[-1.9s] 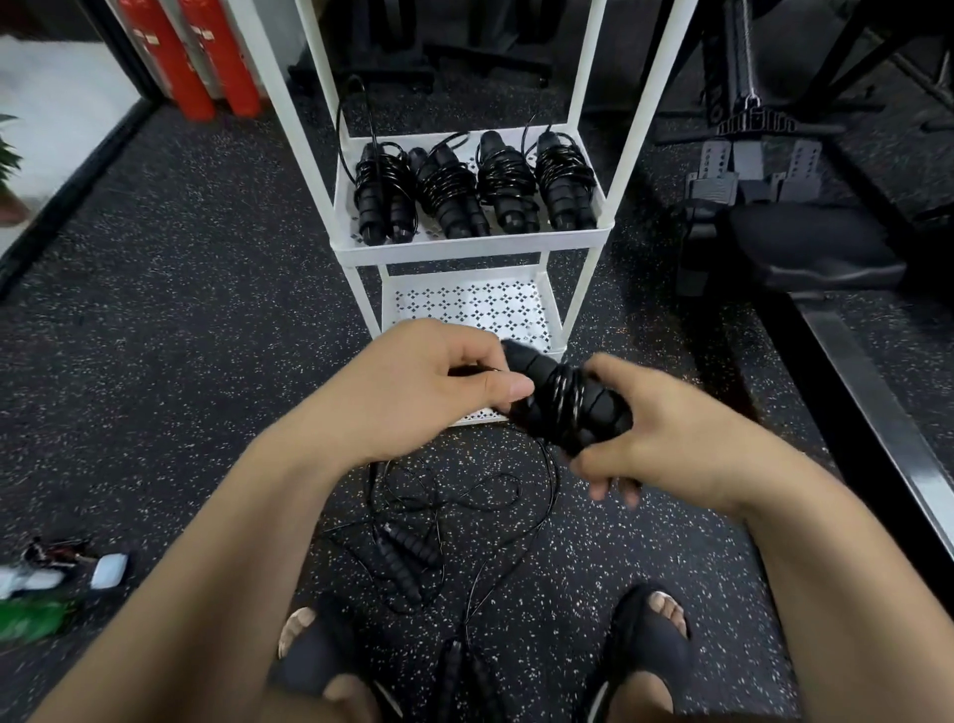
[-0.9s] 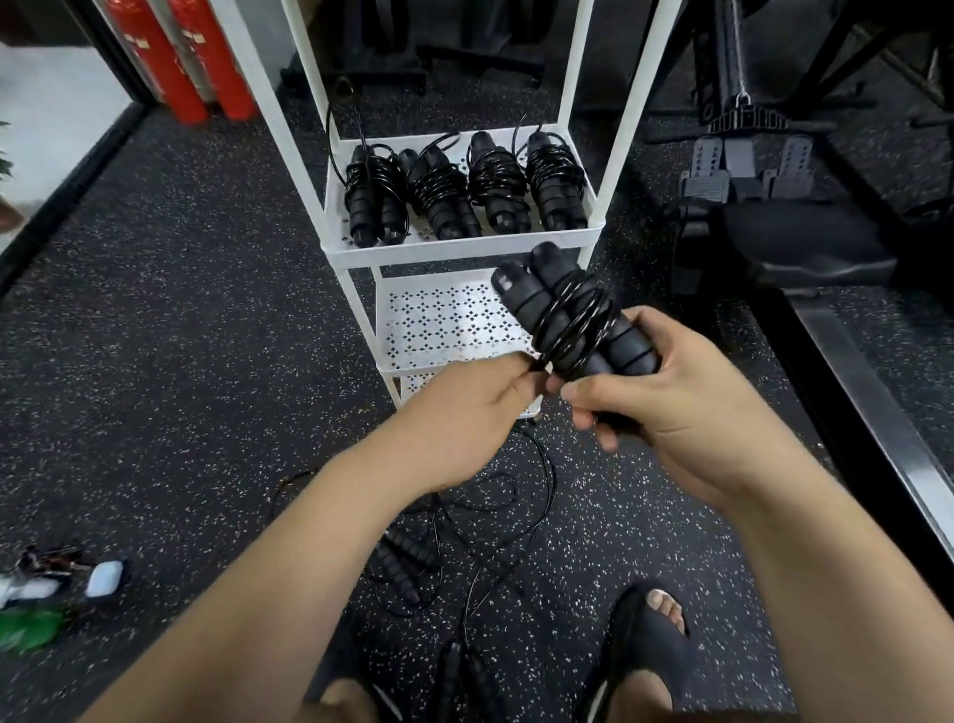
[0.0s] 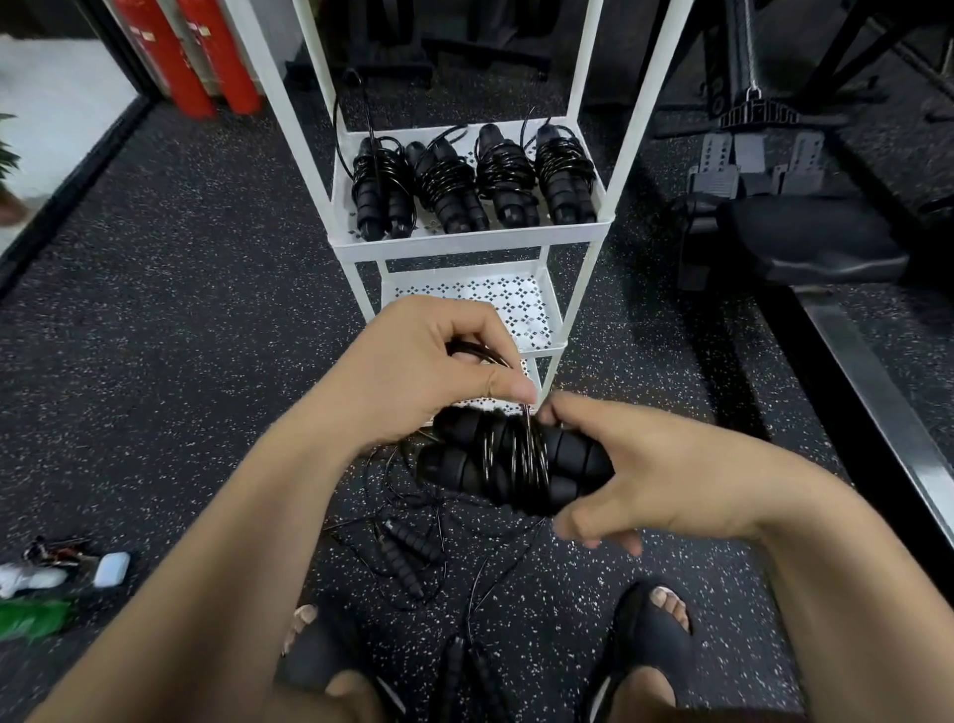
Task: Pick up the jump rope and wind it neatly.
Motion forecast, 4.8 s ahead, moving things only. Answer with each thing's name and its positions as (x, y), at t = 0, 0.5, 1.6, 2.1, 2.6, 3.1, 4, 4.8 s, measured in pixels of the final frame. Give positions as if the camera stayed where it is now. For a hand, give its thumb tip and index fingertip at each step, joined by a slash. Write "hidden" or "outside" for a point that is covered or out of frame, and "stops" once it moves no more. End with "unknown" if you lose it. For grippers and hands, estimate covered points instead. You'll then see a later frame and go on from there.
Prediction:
black jump rope with foam handles: (516, 461) (549, 357) (530, 451) (543, 390) (604, 318) (545, 413) (542, 334) (533, 316)
left hand: (534, 397)/(512, 383) (469, 393)/(477, 408) (521, 421)/(496, 392) (491, 357)/(506, 380) (534, 374)/(532, 400) (519, 407)/(504, 387) (480, 347)/(513, 344) (492, 320)/(507, 309)
right hand: (565, 529)/(545, 459) (567, 447)/(568, 389) (587, 510)/(572, 469) (584, 476)/(563, 416) (616, 390)/(611, 339) (591, 471)/(576, 442) (555, 426)/(560, 385) (523, 389)/(532, 360)

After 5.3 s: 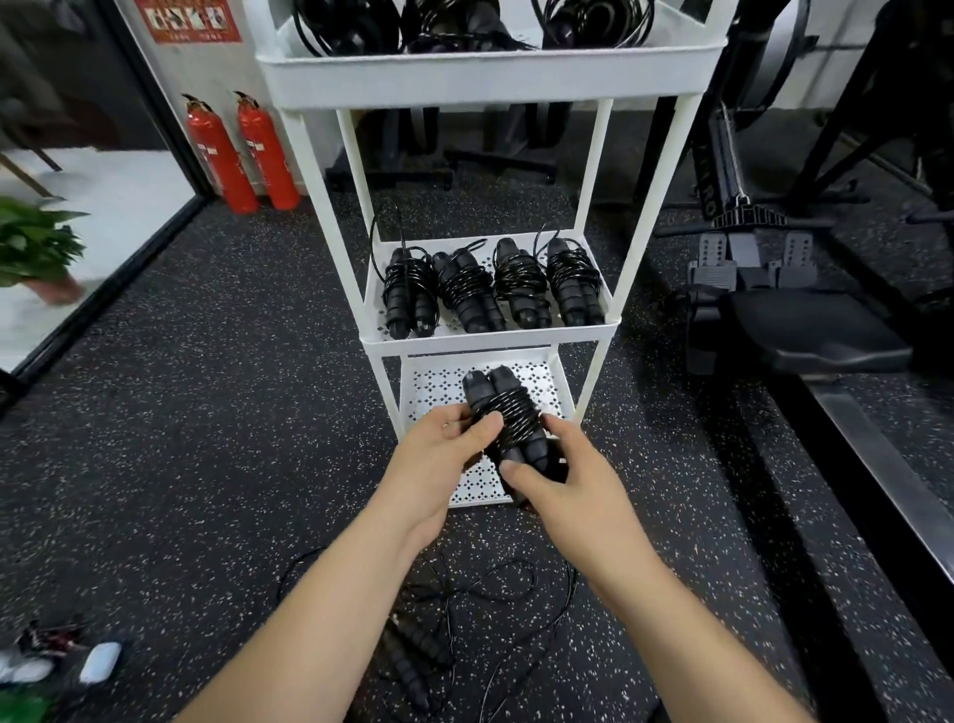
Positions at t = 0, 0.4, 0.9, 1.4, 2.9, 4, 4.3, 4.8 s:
black jump rope with foam handles: (510, 423) (510, 420) (537, 396) (547, 391) (547, 372) (548, 383) (541, 382) (533, 385)
left hand: (499, 418)/(492, 410) (504, 408)/(496, 406) (531, 388)/(529, 386) (544, 379)/(540, 389) (530, 383)/(532, 384) (547, 370)/(542, 349) (541, 358)/(545, 359) (535, 358)/(536, 370)
right hand: (505, 461)/(522, 421) (549, 428)/(559, 412) (581, 391)/(583, 404) (580, 393)/(591, 408) (596, 415)/(582, 416) (572, 388)/(570, 375) (569, 387)/(564, 384) (579, 392)/(563, 388)

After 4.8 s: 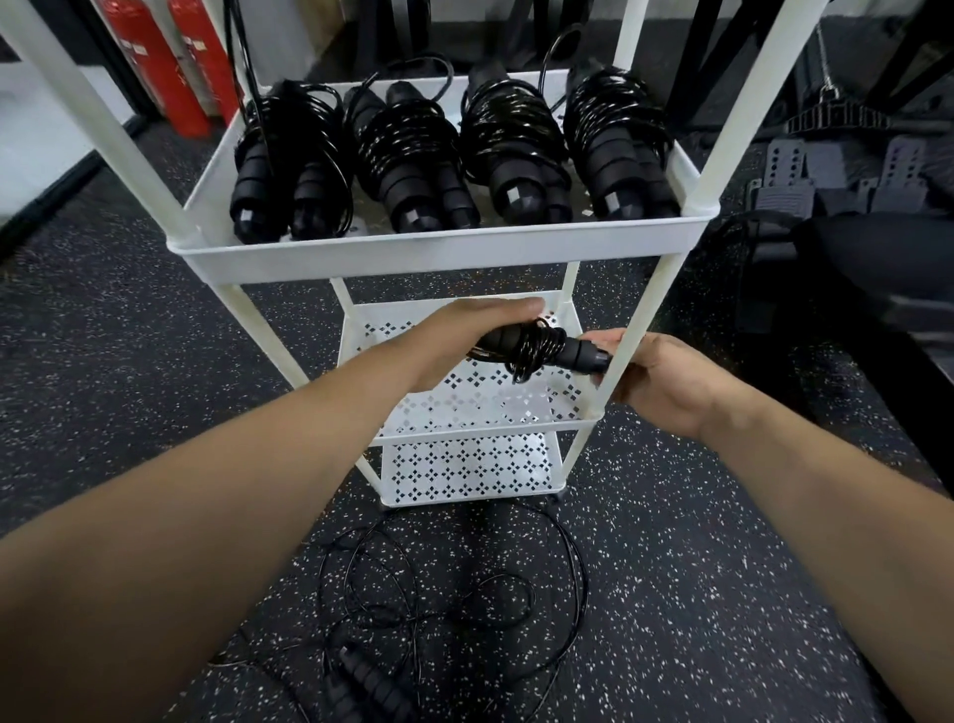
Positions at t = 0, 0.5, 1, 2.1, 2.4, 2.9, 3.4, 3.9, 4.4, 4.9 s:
black jump rope with foam handles: (534, 346) (541, 317) (458, 345) (395, 354) (400, 352) (369, 334) (374, 339) (412, 350) (393, 355) (390, 350)
left hand: (538, 301)/(539, 321) (530, 329)/(523, 326) (467, 327)/(442, 327) (370, 343)/(365, 329) (383, 366)/(361, 332) (368, 346)/(352, 331) (377, 364)/(333, 321) (388, 365)/(382, 328) (378, 411)/(370, 359) (401, 408)/(396, 365)
right hand: (605, 356)/(581, 351) (593, 338)/(585, 340) (561, 454)/(554, 462) (401, 378)/(397, 366) (416, 381)/(415, 353) (388, 383)/(380, 387) (433, 381)/(428, 369) (433, 385)/(424, 361) (392, 390)/(410, 374) (431, 365)/(425, 347)

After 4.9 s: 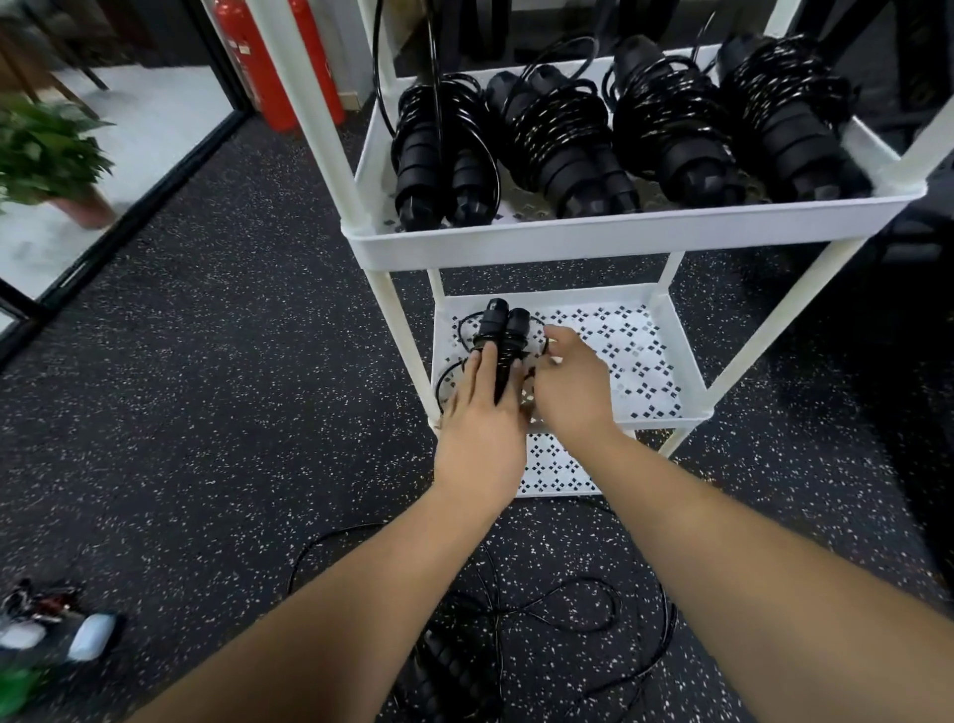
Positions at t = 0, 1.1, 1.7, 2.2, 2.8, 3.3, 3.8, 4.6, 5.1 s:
black jump rope with foam handles: (504, 343) (485, 339) (507, 336) (599, 372) outside outside hidden outside hidden
left hand: (513, 402)/(508, 358) (503, 417)/(492, 357) (476, 415)/(484, 365) (558, 435)/(564, 347) outside outside unknown
right hand: (546, 360)/(537, 342) (536, 377)/(545, 329) (487, 354)/(521, 362) (617, 389)/(597, 412) unknown

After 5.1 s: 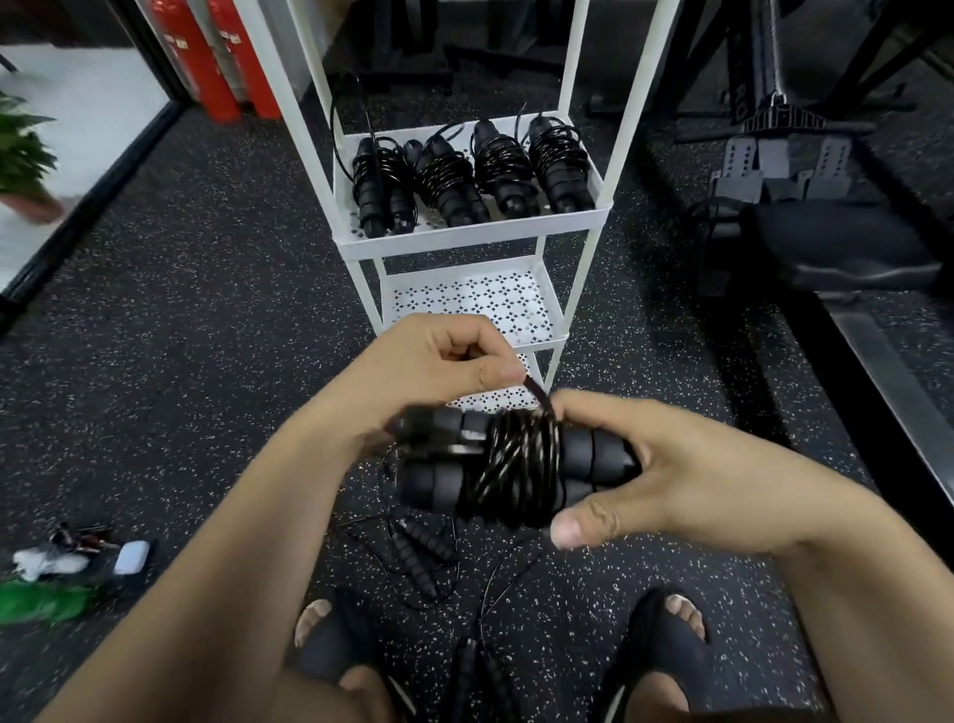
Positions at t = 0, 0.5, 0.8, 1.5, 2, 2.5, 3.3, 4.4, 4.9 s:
black jump rope with foam handles: (514, 467) (599, 295) (599, 294) (595, 297) (653, 285) (604, 310) (568, 337) (526, 385) (544, 382)
left hand: (520, 374)/(513, 378) (537, 352)/(566, 344) (537, 360)/(554, 345) (533, 383)/(553, 348) (614, 408)/(617, 403) (582, 377)/(594, 351) (556, 322)/(543, 311) (501, 279)/(500, 292) (501, 319)/(518, 327)
right hand: (561, 536)/(530, 464) (624, 315)/(597, 311) (626, 314)/(598, 313) (618, 318)/(603, 322) (663, 295)/(653, 312) (597, 337)/(600, 350) (563, 361)/(572, 376) (544, 434)/(515, 426) (510, 434)/(558, 346)

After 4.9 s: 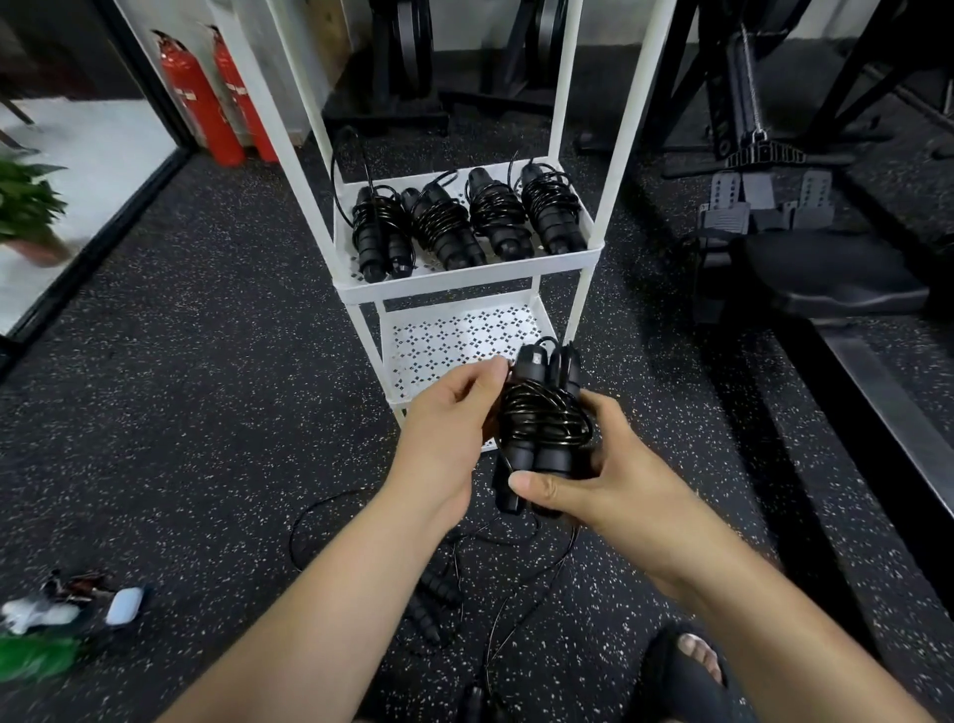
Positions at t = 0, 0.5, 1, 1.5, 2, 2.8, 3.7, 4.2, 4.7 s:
black jump rope with foam handles: (543, 422) (494, 409) (425, 354) (404, 355) stops
black jump rope with foam handles: (431, 599) (431, 599) (431, 599) (431, 599) (431, 599) (431, 599) (549, 499) (562, 430) (623, 370)
left hand: (498, 362)/(515, 369) (463, 371)/(483, 372) (383, 396)/(391, 395) (371, 409)/(383, 374) (389, 455)/(393, 446) (427, 584)/(441, 564) (402, 510)/(402, 522) (496, 433)/(494, 453) (542, 389)/(547, 410)
right hand: (510, 482)/(555, 389) (493, 417)/(506, 391) (425, 356)/(436, 344) (403, 354)/(406, 352) (452, 369)/(456, 362) (463, 570)/(472, 557) (541, 515)/(541, 514) (515, 455)/(511, 439) (557, 374)/(576, 375)

